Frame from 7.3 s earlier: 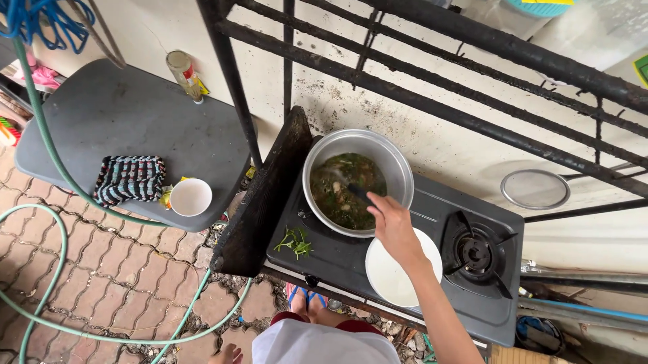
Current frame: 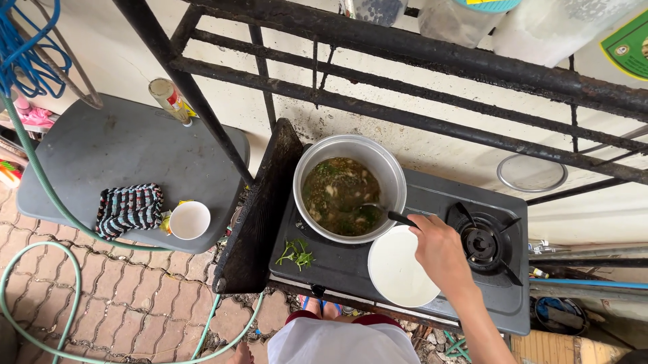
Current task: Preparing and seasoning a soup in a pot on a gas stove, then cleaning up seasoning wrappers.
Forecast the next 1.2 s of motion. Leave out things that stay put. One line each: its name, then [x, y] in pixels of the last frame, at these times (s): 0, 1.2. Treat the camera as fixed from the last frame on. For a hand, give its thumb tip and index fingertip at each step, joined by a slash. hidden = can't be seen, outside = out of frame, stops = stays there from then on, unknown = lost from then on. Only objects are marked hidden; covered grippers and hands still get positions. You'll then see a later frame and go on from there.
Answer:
metal ladle with black handle: [392, 215] [378, 211]
left hand: [245, 332]/[248, 346] [249, 323]/[256, 332]
right hand: [414, 228]/[410, 216] [402, 230]/[399, 225]

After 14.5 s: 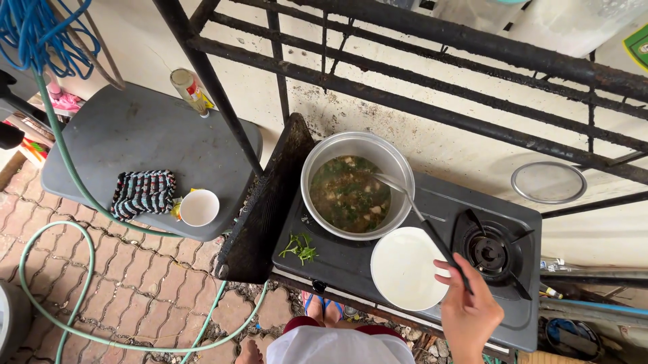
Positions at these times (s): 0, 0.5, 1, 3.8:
metal ladle with black handle: [424, 223] [430, 225] [430, 229] [393, 195]
right hand: [453, 269]/[456, 253] [462, 266]/[462, 255] [461, 272]/[461, 260] [411, 213]/[408, 200]

